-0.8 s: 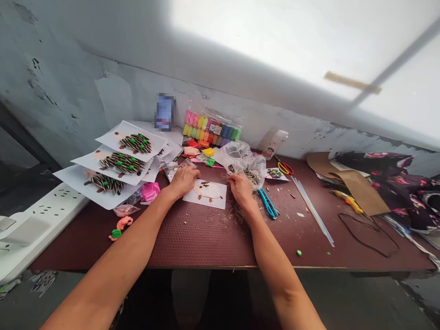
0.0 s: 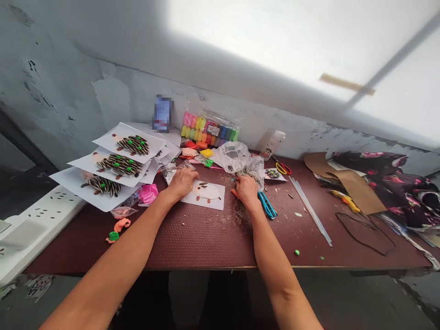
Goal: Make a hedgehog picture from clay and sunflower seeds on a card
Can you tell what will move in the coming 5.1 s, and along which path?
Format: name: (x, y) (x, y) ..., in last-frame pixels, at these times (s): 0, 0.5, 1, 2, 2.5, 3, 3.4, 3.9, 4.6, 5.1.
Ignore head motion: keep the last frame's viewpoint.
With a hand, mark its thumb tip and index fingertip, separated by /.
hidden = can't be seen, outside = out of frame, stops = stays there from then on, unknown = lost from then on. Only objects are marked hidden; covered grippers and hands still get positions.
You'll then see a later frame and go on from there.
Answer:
right hand: (235, 184)/(236, 182) (234, 178)/(232, 178) (208, 187)/(205, 188) (206, 185)/(203, 189) (214, 181)/(212, 184) (229, 180)/(226, 180) (207, 188)/(205, 190) stops

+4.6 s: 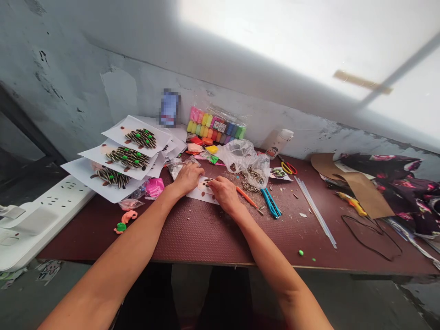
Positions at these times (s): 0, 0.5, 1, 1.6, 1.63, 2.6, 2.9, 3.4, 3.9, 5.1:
right hand: (211, 185)/(206, 186) (211, 185)/(209, 187) (242, 181)/(240, 181) (240, 186)/(242, 184) (240, 186)/(242, 183) (210, 182)/(205, 183) (208, 182)/(205, 183) (207, 183)/(205, 186) (206, 185)/(205, 186) (244, 182)/(242, 181)

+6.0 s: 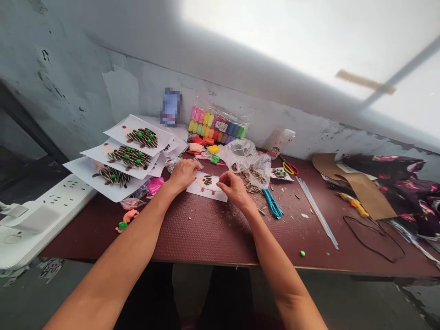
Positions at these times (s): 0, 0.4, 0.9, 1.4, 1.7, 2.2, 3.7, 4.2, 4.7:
striped sunflower seed: (217, 183) (213, 184) (211, 183) (208, 183) (206, 184) (206, 184) (207, 185) hidden hidden
striped sunflower seed: hidden hidden hidden hidden hidden hidden hidden (227, 171) (209, 185)
left hand: (195, 169)/(199, 170) (197, 172)/(202, 172) (196, 173)/(201, 175) (197, 189)/(202, 179) stops
right hand: (217, 183)/(219, 182) (214, 183)/(213, 185) (214, 183)/(211, 186) (210, 184)/(207, 187) (207, 184)/(205, 187) (207, 184)/(206, 187) (243, 186)/(243, 185) (229, 176)/(226, 173) (211, 185)/(209, 187)

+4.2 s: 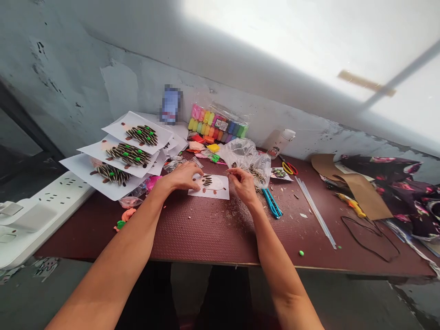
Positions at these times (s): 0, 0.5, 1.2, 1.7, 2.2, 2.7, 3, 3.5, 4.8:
striped sunflower seed: (228, 171) (209, 184) (207, 184) (206, 184) (207, 185) hidden hidden hidden hidden
left hand: (199, 189)/(202, 177) (198, 188)/(202, 177) (198, 188)/(202, 177) (198, 188)/(202, 177) (198, 188)/(202, 177) (194, 172)/(201, 173) (196, 171)/(201, 173) (199, 172)/(205, 175) (204, 174)/(208, 175)
right hand: (229, 175)/(226, 173) (211, 184)/(209, 186) (208, 185)/(205, 187) (207, 185)/(205, 188) (212, 183)/(209, 183) (227, 179)/(222, 179) (226, 177)/(220, 174) (243, 169)/(240, 165) (223, 175)/(218, 175)

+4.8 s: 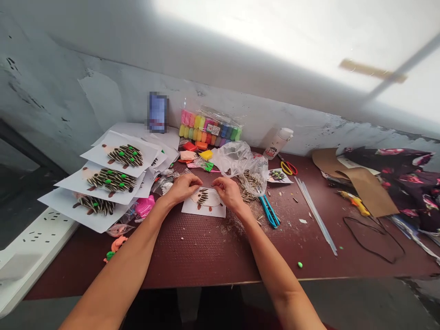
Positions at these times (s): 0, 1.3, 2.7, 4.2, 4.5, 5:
right hand: (216, 186)/(211, 186) (213, 190)/(208, 190) (211, 189)/(207, 190) (212, 186)/(208, 187) (224, 180)/(219, 177) (232, 177)/(228, 175)

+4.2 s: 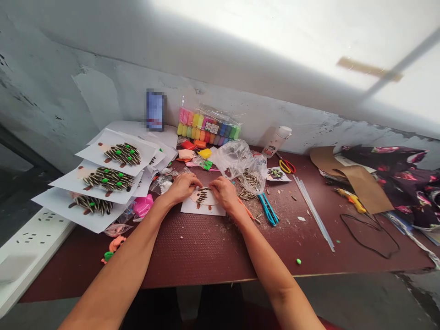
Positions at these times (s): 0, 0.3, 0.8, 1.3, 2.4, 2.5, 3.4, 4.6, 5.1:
striped sunflower seed: hidden hidden hidden hidden (219, 176) (218, 182) (208, 188) stops
right hand: (211, 185)/(207, 185) (223, 179)/(218, 176) (231, 176)/(227, 173) (231, 171)/(230, 173) (222, 181)/(217, 178) (220, 183)/(215, 182) (213, 190)/(209, 189) (209, 190)/(206, 191) (215, 187)/(210, 187)

